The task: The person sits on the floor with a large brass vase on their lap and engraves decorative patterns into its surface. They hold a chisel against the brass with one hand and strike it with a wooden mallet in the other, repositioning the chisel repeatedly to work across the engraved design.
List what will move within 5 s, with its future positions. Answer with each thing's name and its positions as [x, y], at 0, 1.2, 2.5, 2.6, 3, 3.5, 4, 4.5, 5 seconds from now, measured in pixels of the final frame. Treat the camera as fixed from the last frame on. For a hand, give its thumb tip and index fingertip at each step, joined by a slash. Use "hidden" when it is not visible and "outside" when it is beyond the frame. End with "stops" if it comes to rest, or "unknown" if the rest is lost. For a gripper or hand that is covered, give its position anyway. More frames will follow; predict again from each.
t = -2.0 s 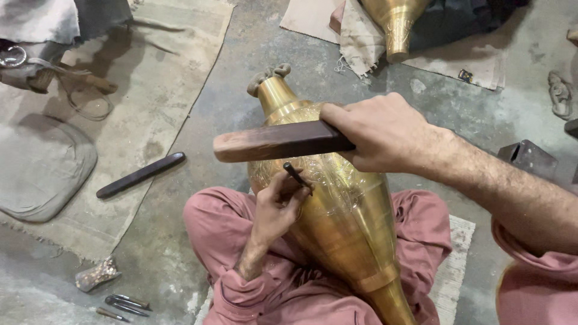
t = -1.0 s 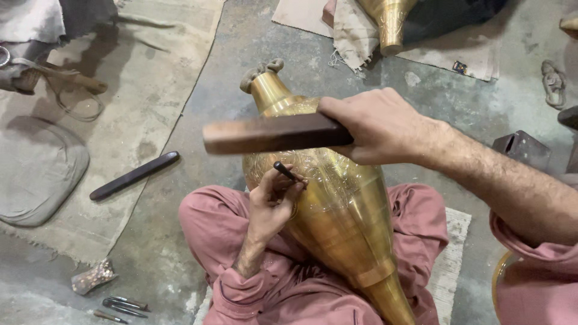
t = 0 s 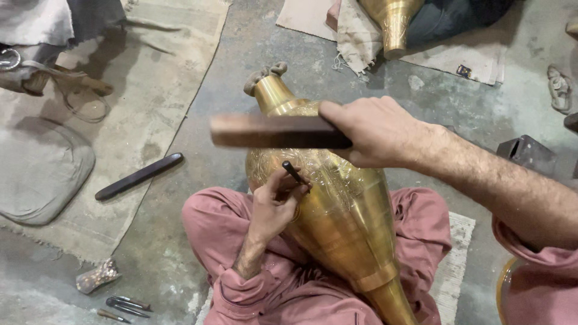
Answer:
dark wooden mallet stick: [300, 133] [361, 166] [294, 158] [298, 162] [305, 161] [336, 161] [333, 137] [280, 123] [296, 146]
small metal engraving chisel: [295, 174] [313, 185] [285, 191] [288, 192] [294, 191] [305, 190] [285, 179] stops
left hand: [301, 189]/[296, 170] [312, 196]/[321, 181] [299, 200]/[291, 190] [299, 202]/[291, 188] [301, 200]/[294, 184] [303, 204]/[306, 186] [299, 188]/[285, 169] stops
right hand: [336, 138]/[333, 121] [383, 172]/[384, 150] [329, 150]/[322, 141] [332, 149]/[328, 144] [345, 151]/[333, 142] [366, 162]/[356, 146] [367, 137]/[363, 122] [313, 137]/[308, 113] [327, 136]/[323, 125]

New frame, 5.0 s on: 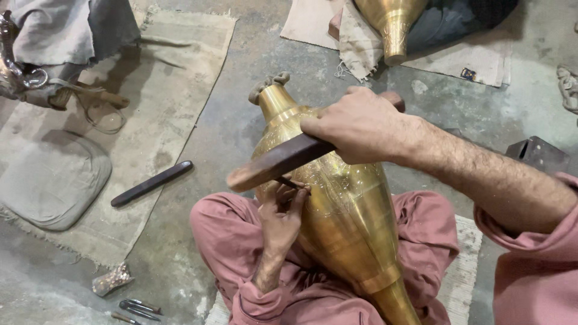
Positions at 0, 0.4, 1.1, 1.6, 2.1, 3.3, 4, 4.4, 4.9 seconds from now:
dark wooden mallet stick: [298, 152] [282, 131] [289, 142] [298, 142] [309, 147] [365, 177] [403, 217] [394, 219] [384, 199]
small metal engraving chisel: [292, 183] [291, 182] [292, 179] [296, 181] [298, 182] [318, 198] [339, 210] [333, 213] [296, 187]
left hand: [302, 192]/[289, 175] [303, 192]/[292, 174] [306, 190]/[296, 176] [306, 192]/[298, 175] [308, 195]/[301, 181] [320, 206]/[329, 189] [313, 216]/[346, 205] [308, 220]/[343, 210] [309, 199]/[303, 186]
right hand: [328, 141]/[324, 131] [316, 141]/[310, 119] [325, 143]/[316, 126] [329, 144]/[326, 127] [336, 151]/[333, 132] [390, 184]/[386, 163] [402, 227]/[417, 209] [402, 228]/[416, 208] [405, 217]/[402, 191]

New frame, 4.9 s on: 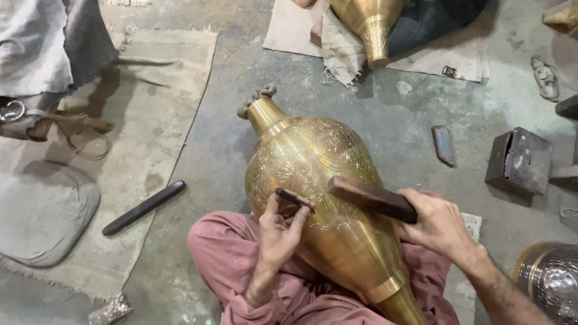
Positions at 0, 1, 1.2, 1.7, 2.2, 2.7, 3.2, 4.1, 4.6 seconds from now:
dark wooden mallet stick: [381, 201] [277, 150] [276, 152] [276, 150] [276, 146] [285, 159] [321, 165] [377, 200] [354, 168]
small metal engraving chisel: [293, 199] [287, 193] [288, 194] [289, 198] [291, 196] [294, 196] [301, 197] [320, 212] [306, 201]
left hand: [307, 209]/[300, 196] [303, 203]/[290, 188] [304, 205]/[291, 190] [303, 207]/[289, 190] [305, 206]/[292, 188] [306, 207]/[298, 193] [309, 207]/[305, 194] [314, 220]/[337, 205] [306, 217]/[305, 196]
right hand: [403, 218]/[398, 193] [318, 151]/[310, 139] [317, 150]/[314, 138] [318, 157]/[313, 141] [317, 153]/[312, 140] [318, 158]/[313, 142] [357, 164]/[344, 149] [396, 206]/[401, 181] [387, 167]/[377, 154]

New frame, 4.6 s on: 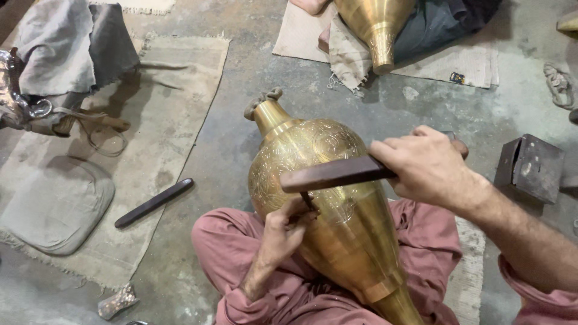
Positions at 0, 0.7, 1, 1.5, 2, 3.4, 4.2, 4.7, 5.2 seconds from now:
dark wooden mallet stick: [356, 170] [344, 158] [326, 168] [349, 176] [418, 240] [343, 165] [295, 209] [300, 199] [339, 159]
small metal engraving chisel: [308, 201] [305, 198] [307, 202] [322, 202] [341, 223] [317, 202] [303, 225] [307, 220] [295, 203]
left hand: [308, 218]/[308, 197] [313, 209]/[305, 191] [311, 212]/[303, 191] [315, 215]/[322, 195] [316, 223]/[349, 217] [315, 219]/[317, 199] [313, 225]/[303, 219] [315, 223]/[306, 216] [309, 211]/[297, 194]
right hand: [389, 169]/[379, 156] [375, 161]/[368, 144] [357, 166]/[346, 149] [375, 178]/[369, 161] [396, 228]/[409, 213] [365, 175]/[367, 156] [302, 202]/[312, 188] [304, 196]/[313, 183] [366, 156]/[358, 143]

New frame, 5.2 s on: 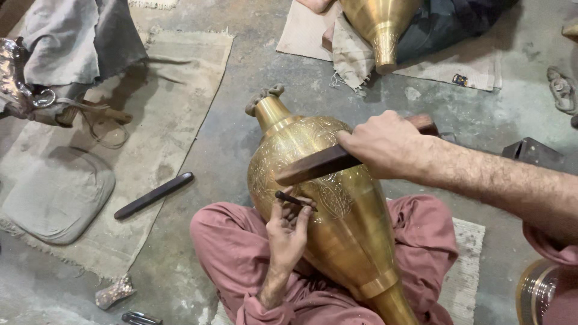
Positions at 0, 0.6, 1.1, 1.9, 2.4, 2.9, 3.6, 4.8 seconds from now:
dark wooden mallet stick: [339, 157] [311, 165] [298, 158] [299, 161] [322, 158] [387, 155] [323, 152] [273, 186]
small metal engraving chisel: [294, 200] [298, 202] [294, 202] [301, 200] [311, 199] [273, 188] [292, 206] [294, 211]
left hand: [307, 208]/[296, 190] [308, 210]/[298, 195] [306, 211]/[296, 195] [309, 211]/[302, 194] [312, 214]/[310, 189] [290, 198]/[279, 181] [307, 213]/[295, 201] [311, 216]/[300, 209]
right hand: [366, 155]/[359, 141] [334, 154]/[320, 145] [330, 160]/[325, 146] [334, 156]/[323, 145] [356, 168]/[348, 155] [392, 182]/[397, 165] [364, 159]/[352, 140] [310, 173]/[308, 164]

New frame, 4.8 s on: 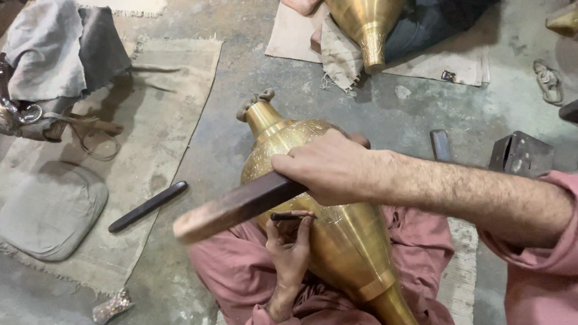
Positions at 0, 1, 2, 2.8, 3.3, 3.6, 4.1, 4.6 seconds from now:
dark wooden mallet stick: [266, 192] [346, 177] [305, 174] [380, 206] [346, 176] [298, 177] [306, 192] [288, 191]
small metal engraving chisel: [290, 216] [306, 205] [295, 210] [337, 215] [310, 207] [303, 214] [301, 218] [294, 218]
left hand: [307, 220]/[296, 213] [307, 218]/[304, 197] [307, 219]/[302, 206] [317, 224]/[341, 208] [310, 218]/[306, 199] [313, 223]/[303, 209] [308, 224]/[303, 211] [308, 225]/[300, 214]
right hand: [303, 178]/[301, 169] [370, 179]/[369, 162] [339, 165]/[332, 154] [396, 218]/[396, 200] [376, 178]/[365, 165] [337, 177]/[326, 162] [328, 178]/[327, 169] [313, 182]/[318, 170]

